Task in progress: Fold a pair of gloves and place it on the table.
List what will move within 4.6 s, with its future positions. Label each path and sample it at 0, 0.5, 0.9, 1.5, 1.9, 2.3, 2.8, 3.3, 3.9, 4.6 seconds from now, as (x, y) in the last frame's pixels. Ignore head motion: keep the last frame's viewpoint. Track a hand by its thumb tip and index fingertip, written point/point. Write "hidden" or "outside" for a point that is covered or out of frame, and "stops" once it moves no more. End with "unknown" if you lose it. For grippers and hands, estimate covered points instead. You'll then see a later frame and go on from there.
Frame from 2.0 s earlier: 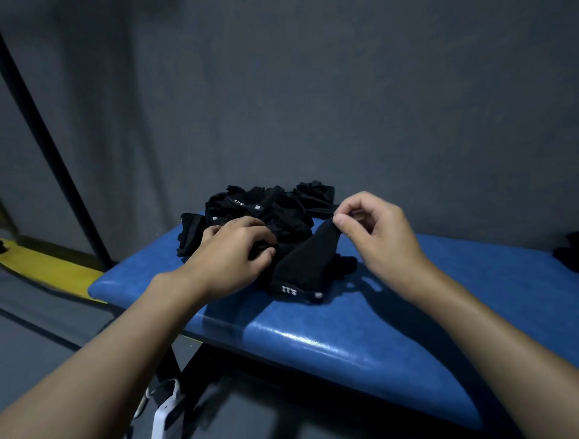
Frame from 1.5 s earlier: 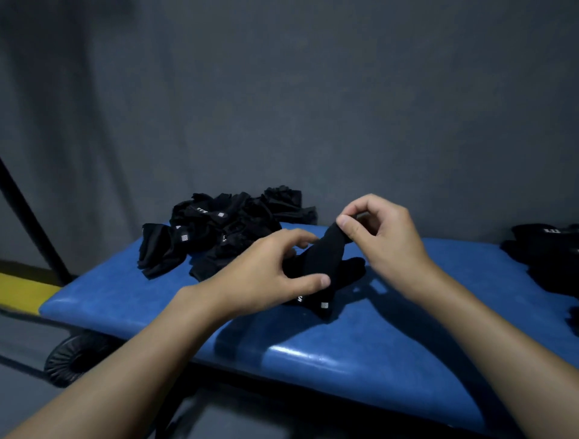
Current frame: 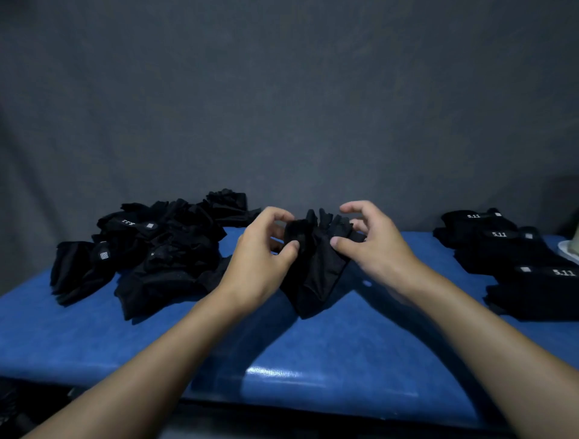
black fingerless glove: (318, 264) (312, 270) (312, 258) (301, 247) (283, 245) (279, 253) stops
black fingerless glove: (228, 207) (228, 207) (228, 207) (228, 207) (228, 207) (228, 207) (231, 209) (230, 208) (254, 207) (295, 243)
left hand: (296, 240)/(297, 221) (300, 254)/(305, 236) (307, 266)/(304, 259) (296, 261)/(293, 245) (278, 251)/(276, 236) (254, 252)/(248, 247) (255, 257)/(247, 252) (253, 256)/(246, 248) (241, 219)/(234, 230) (275, 242)/(273, 229)
right hand: (329, 239)/(336, 212) (320, 252)/(323, 240) (311, 271)/(315, 251) (311, 269)/(310, 243) (293, 245)/(296, 235) (251, 227)/(251, 215) (261, 221)/(250, 214) (262, 214)/(249, 208) (276, 192)/(258, 185) (325, 242)/(323, 237)

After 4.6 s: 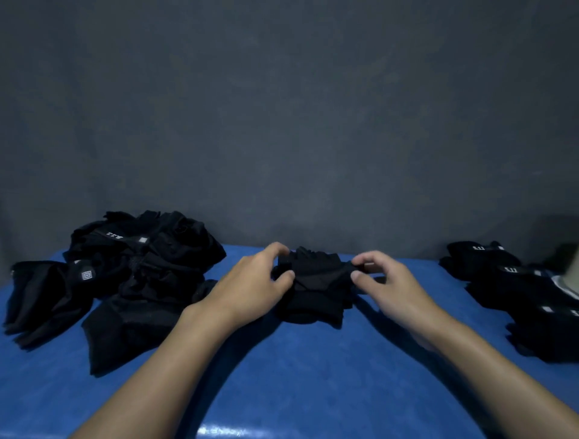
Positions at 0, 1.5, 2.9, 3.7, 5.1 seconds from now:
black fingerless glove: (317, 272) (364, 292) (372, 294) (377, 295) (355, 284)
left hand: (295, 270)/(291, 254) (344, 313)/(342, 275) (391, 327)/(385, 263) (352, 275)/(345, 229) (333, 258)/(317, 223)
right hand: (351, 272)/(348, 266) (390, 296)/(408, 256) (384, 294)/(380, 263) (398, 258)/(397, 264) (376, 250)/(391, 241)

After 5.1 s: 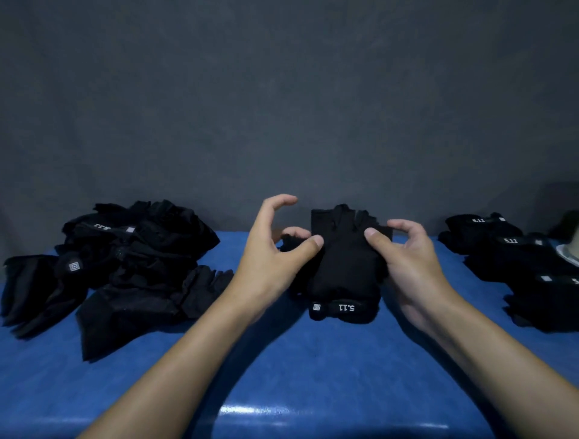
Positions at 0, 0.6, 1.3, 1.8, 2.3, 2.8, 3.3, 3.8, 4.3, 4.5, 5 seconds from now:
black fingerless glove: (344, 262) (329, 251) (312, 249) (324, 258) (343, 270) (342, 269) (347, 276) stops
left hand: (319, 238)/(302, 202) (296, 234)/(307, 212) (296, 242)/(294, 227) (309, 258)/(309, 244) (314, 251)/(321, 246) (320, 260)/(317, 246) (312, 255)/(322, 240) (293, 272)/(304, 258) (294, 276)/(300, 273) (328, 260)/(320, 240) (333, 284)/(328, 254)
right hand: (365, 228)/(381, 218) (341, 268)/(347, 218) (322, 253)/(325, 235) (335, 272)/(335, 256) (371, 274)/(363, 265) (362, 274)/(359, 262) (368, 286)/(369, 263) (363, 284)/(362, 270) (359, 291)/(368, 279) (360, 290)/(368, 277) (352, 303)/(348, 272)

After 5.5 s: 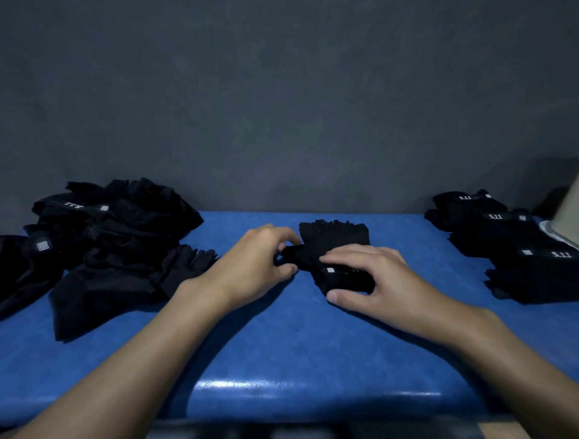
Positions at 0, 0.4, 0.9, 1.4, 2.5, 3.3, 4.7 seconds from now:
black fingerless glove: (331, 281) (328, 280) (331, 280) (350, 282) (355, 278) (346, 279) (346, 272)
black fingerless glove: (331, 246) (332, 246) (335, 246) (348, 251) (350, 245) (345, 247) (346, 252)
left hand: (296, 264)/(302, 242) (301, 258)/(297, 235) (292, 250)/(294, 230) (336, 241)/(337, 220) (342, 263)/(337, 246) (338, 289)/(339, 257) (330, 240)/(322, 223)
right hand: (326, 294)/(315, 259) (336, 282)/(325, 262) (340, 284)/(327, 266) (359, 246)/(353, 224) (376, 263)/(369, 258) (369, 285)/(357, 268) (363, 243)/(371, 222)

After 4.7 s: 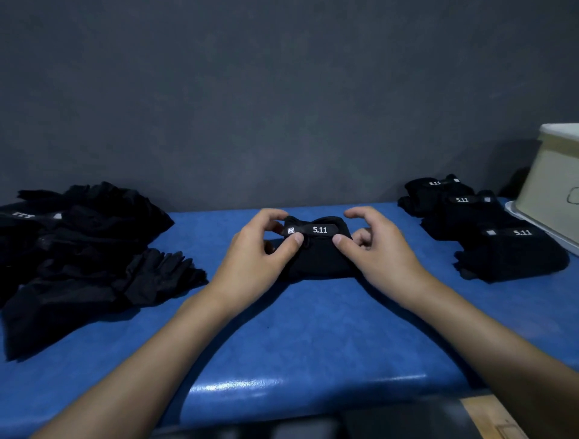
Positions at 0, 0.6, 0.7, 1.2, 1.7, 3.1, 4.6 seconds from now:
black fingerless glove: (318, 264) (316, 257) (316, 257) (364, 292) (546, 352) outside hidden
black fingerless glove: (318, 244) (316, 241) (317, 241) (364, 275) (545, 333) outside hidden
black fingerless glove: (34, 209) (34, 209) (34, 209) hidden hidden hidden (53, 201)
left hand: (300, 234)/(292, 217) (297, 244)/(298, 235) (298, 246)/(299, 236) (345, 278)/(346, 257) (541, 363)/(521, 315) outside (20, 204)/(29, 197)
right hand: (335, 234)/(342, 213) (329, 252)/(332, 240) (329, 256)/(334, 241) (382, 304)/(385, 270) outside/(564, 324) outside (72, 181)/(79, 186)

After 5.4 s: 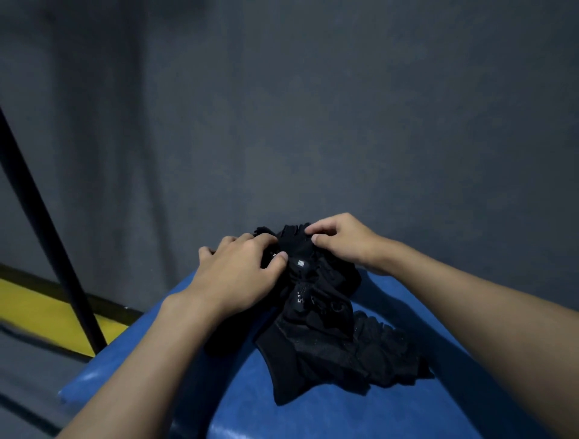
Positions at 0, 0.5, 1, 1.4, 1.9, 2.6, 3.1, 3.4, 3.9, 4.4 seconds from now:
black fingerless glove: (293, 246) (305, 210) (375, 195) (491, 249) (532, 366) (525, 364) (524, 362) (539, 369) (512, 362) (525, 367)
left hand: (285, 248)/(278, 237) (289, 215)/(279, 195) (355, 183)/(357, 191) (478, 261)/(481, 264) (504, 346)/(501, 333) (544, 417)/(524, 382) (534, 424)/(514, 420) (521, 367)/(492, 341) (509, 391)/(501, 343) (517, 397)/(497, 347)
right hand: (313, 237)/(303, 232) (338, 191)/(318, 178) (428, 175)/(412, 151) (527, 274)/(517, 245) outside (539, 335)/(541, 324) (547, 345)/(552, 349) (528, 320)/(515, 302) (515, 322)/(518, 329) (544, 329)/(527, 318)

